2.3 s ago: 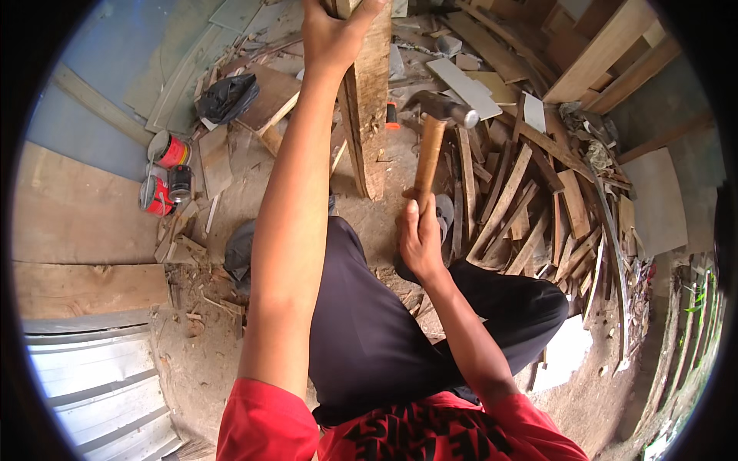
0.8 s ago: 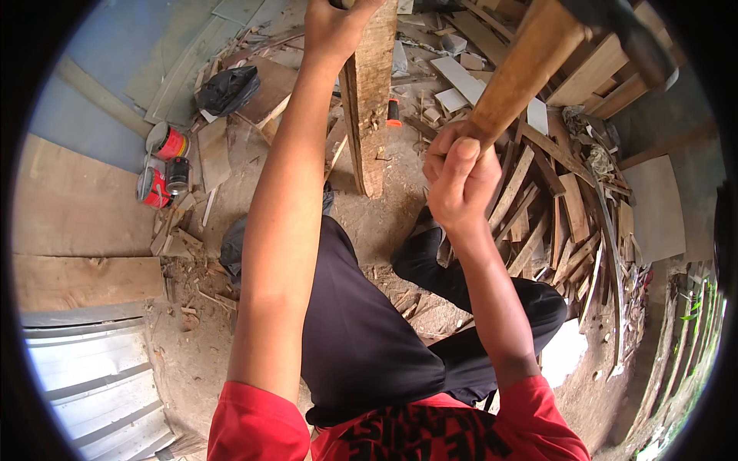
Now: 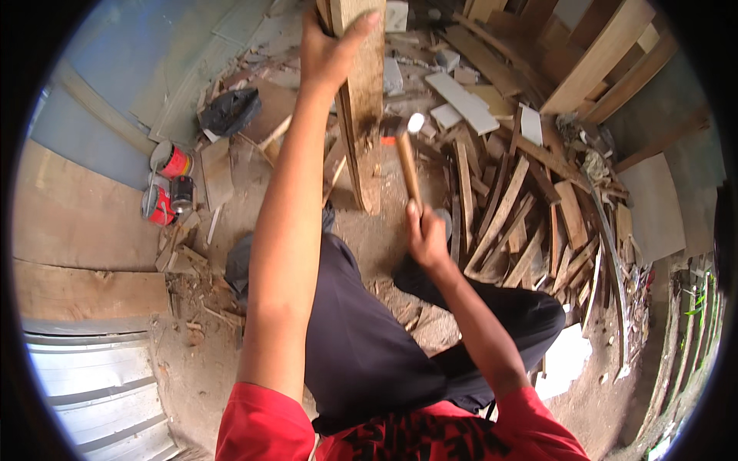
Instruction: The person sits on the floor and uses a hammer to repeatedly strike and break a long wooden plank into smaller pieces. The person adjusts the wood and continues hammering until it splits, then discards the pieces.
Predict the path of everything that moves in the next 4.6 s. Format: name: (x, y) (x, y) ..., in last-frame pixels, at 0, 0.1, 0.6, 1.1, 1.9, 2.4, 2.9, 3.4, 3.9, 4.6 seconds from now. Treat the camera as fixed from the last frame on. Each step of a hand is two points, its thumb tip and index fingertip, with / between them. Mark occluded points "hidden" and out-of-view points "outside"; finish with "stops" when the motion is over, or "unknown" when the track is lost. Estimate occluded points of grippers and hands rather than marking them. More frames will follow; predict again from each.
claw hammer with wooden handle: (407, 164) (436, 124) (400, 177) (392, 184) (390, 189) (390, 178) (404, 173) (398, 183) (390, 192) (419, 154)
long doubled wooden plank: (361, 98) (361, 106) (378, 97) (379, 100) (379, 102) (366, 103) (368, 103) (376, 104) (377, 112) (372, 111)
left hand: (373, 24)/(339, 11) (373, 20)/(346, 7) (399, 20)/(367, 2) (399, 20)/outside (412, 27)/outside (386, 16)/outside (388, 12)/outside (404, 20)/outside (412, 24)/outside (401, 16)/outside
right hand: (408, 206)/(414, 221) (421, 180)/(418, 197) (396, 214)/(401, 228) (371, 210)/(374, 220) (375, 220)/(380, 236) (372, 217)/(379, 238) (389, 209)/(398, 229) (391, 217)/(401, 239) (371, 204)/(374, 222) (418, 192)/(411, 216)

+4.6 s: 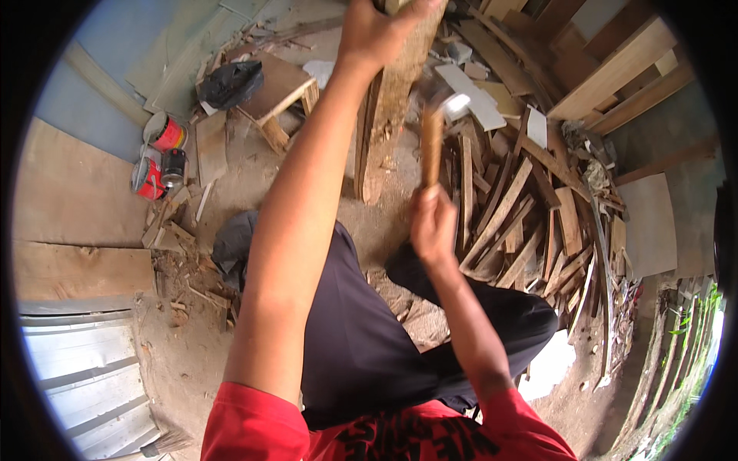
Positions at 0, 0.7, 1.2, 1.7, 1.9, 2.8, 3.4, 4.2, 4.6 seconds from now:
claw hammer with wooden handle: (431, 144) (424, 180) (470, 117) (424, 158) (417, 168) (427, 145) (470, 119) (448, 149) (425, 209)
long doubled wooden plank: (389, 92) (363, 84) (387, 109) (403, 69) (404, 68) (396, 66) (360, 59) (399, 68) (396, 60)
left hand: outside outside outside outside outside (425, 1)/outside outside (428, 5)/outside outside
right hand: (427, 184)/(415, 208) (416, 221)/(415, 235) (461, 176)/(450, 180) (414, 206)/(423, 213) (412, 210)/(419, 214) (424, 178)/(434, 185) (467, 165)/(470, 179) (452, 185)/(459, 196) (443, 210)/(446, 219)

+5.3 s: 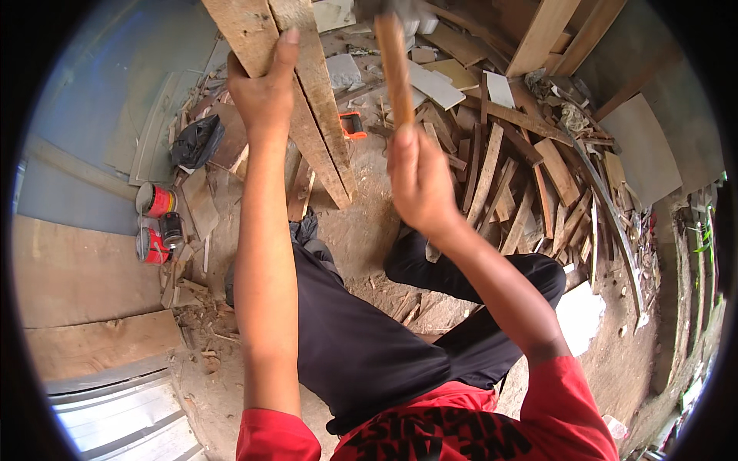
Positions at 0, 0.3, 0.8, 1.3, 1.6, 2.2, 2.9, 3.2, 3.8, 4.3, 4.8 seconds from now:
claw hammer with wooden handle: (395, 71) (366, 82) (422, 51) (371, 87) (377, 150) (417, 78) (401, 109) (401, 189) (428, 91) (392, 180) (382, 188)
long doubled wooden plank: (307, 92) (308, 103) (289, 115) (287, 115) (295, 115) (316, 115) (306, 118) (310, 116) (344, 123) (272, 121) (219, 142)
left hand: (296, 34)/(265, 34) (292, 39)/(267, 36) (251, 48)/(242, 40) (241, 53)/(230, 47) (235, 68)/(238, 37) (280, 71)/(264, 47) (280, 73)/(264, 56) (305, 94)/(284, 67) (338, 92)/(315, 71) (206, 96)/(227, 57) (132, 148)/(179, 90)
right hand: (396, 134)/(393, 159) (385, 126)/(396, 161) (430, 103)/(415, 141) (390, 129)/(394, 163) (397, 180)/(397, 215) (414, 134)/(409, 165) (414, 162)/(420, 196) (411, 203)/(427, 232) (442, 138)/(438, 178) (413, 222)/(417, 229) (382, 224)/(390, 237)

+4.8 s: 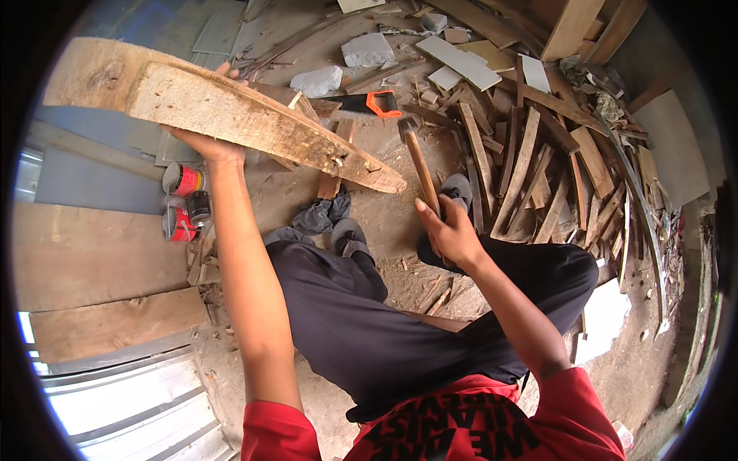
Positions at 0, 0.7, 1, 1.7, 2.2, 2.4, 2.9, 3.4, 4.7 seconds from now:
claw hammer with wooden handle: (420, 167) (421, 228) (414, 179) (396, 230) (408, 178) (398, 182) (530, 173) (408, 181) (413, 210)
long doubled wooden plank: (248, 118) (249, 118) (242, 129) (256, 114) (259, 99) (253, 97) (265, 101) (251, 107) (245, 194)
left hand: (154, 126)/(203, 68) (172, 122)/(188, 102) (173, 129)/(219, 80) (176, 105)/(215, 61) (172, 117)/(208, 62) (171, 109)/(222, 49) (172, 105)/(220, 45) (162, 120)/(199, 65) (190, 176)/(176, 178)
right hand: (419, 204)/(426, 218) (415, 258)/(418, 271) (417, 226)/(414, 242) (405, 265)/(414, 264) (416, 217)/(412, 240) (410, 219)/(407, 244) (479, 217)/(448, 216) (414, 218)/(404, 245) (408, 226)/(408, 244)

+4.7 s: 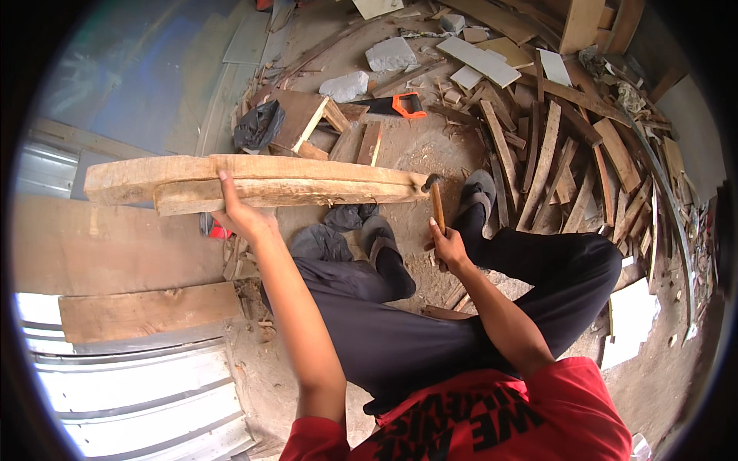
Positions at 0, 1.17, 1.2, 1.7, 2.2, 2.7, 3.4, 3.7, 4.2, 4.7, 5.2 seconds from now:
claw hammer with wooden handle: (437, 205) (470, 199) (468, 199) (456, 188) (456, 191) (460, 127) (459, 202) (455, 190) (467, 201) (454, 199) (476, 218)
long doubled wooden plank: (271, 184) (411, 177) (412, 177) (417, 169) (417, 172) (414, 174) stops
left hand: (223, 170)/(212, 175) (350, 210)/(361, 202) (350, 208)/(361, 201) (368, 169)/(364, 182) (417, 189)/(407, 158) (418, 188)/(407, 158) (420, 165)/(406, 161) stops
right hand: (432, 220)/(433, 239) (464, 221)/(460, 242) (462, 223)/(459, 243) (454, 206)/(452, 228) (455, 211)/(457, 231) (448, 160)/(447, 177) (459, 215)/(463, 231) (456, 204)/(463, 222) (465, 213)/(472, 230) (460, 211)/(470, 226) (479, 232)/(488, 248)

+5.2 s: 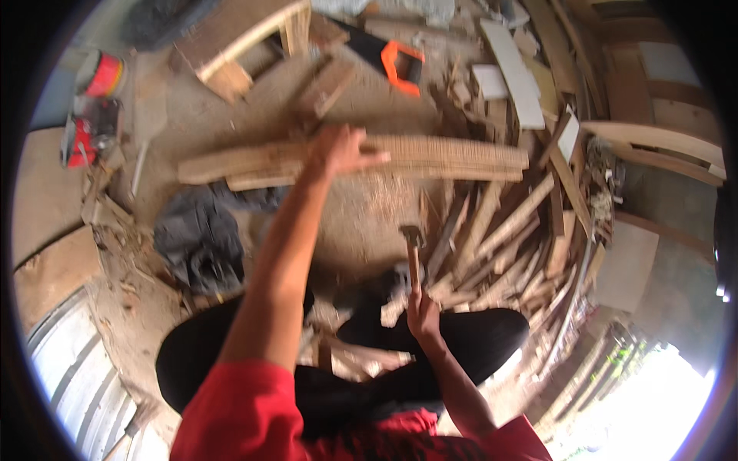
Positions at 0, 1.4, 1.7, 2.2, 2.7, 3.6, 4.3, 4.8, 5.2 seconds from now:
claw hammer with wooden handle: (414, 263) (417, 228) (408, 223) (401, 258) (408, 247) (453, 252) (417, 186) (424, 213) (412, 189)
long doubled wooden plank: (355, 157) (356, 154) (353, 154) (350, 150) (362, 141) (379, 152) (362, 160) (352, 162) (355, 164)
left hand: (386, 160)/(355, 143) (389, 158)/(354, 141) (392, 159)/(356, 140) (392, 153)/(352, 137) (386, 145)/(362, 112) (344, 179)/(346, 137) (384, 179)/(361, 140) stops
right hand: (414, 287)/(412, 299) (414, 247)/(413, 257) (407, 244)/(406, 258) (399, 284)/(389, 303) (403, 272)/(385, 293) (449, 282)/(431, 292) (415, 217)/(415, 230) (417, 240)/(410, 264) (414, 218)/(409, 244)

